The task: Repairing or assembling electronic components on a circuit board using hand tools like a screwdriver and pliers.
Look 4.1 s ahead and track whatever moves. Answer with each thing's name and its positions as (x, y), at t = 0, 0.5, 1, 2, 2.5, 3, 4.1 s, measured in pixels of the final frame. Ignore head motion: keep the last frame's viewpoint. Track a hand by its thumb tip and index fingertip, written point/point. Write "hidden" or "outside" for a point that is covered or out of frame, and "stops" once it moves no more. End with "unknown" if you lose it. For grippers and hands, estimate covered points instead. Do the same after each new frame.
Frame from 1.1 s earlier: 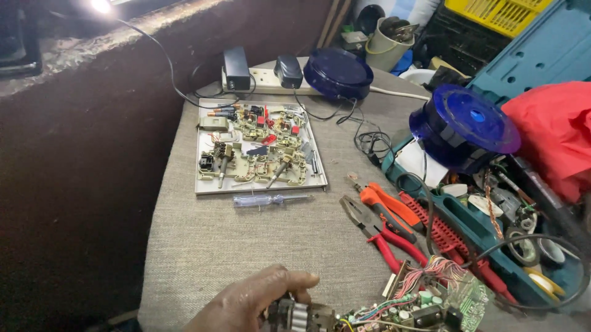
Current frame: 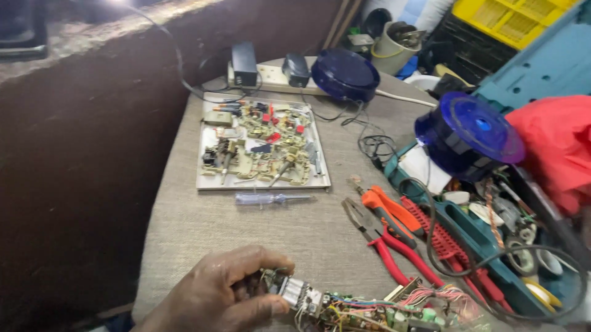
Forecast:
circuit board assembly with wires: (379, 314) (380, 325) (347, 324) outside outside (401, 323) (360, 310)
small red-handled screwdriver: hidden (480, 305) (486, 313) (495, 325) outside outside outside
left hand: (286, 307)/(292, 271) (276, 318)/(298, 302) (279, 326)/(292, 291) (349, 324)/(338, 319) unknown

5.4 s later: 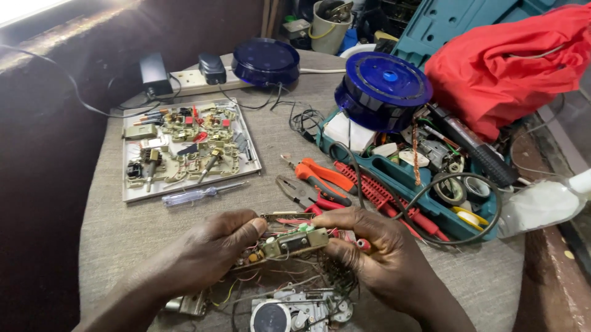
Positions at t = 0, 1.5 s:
left hand: (265, 225)/(251, 254) (237, 245)/(237, 251)

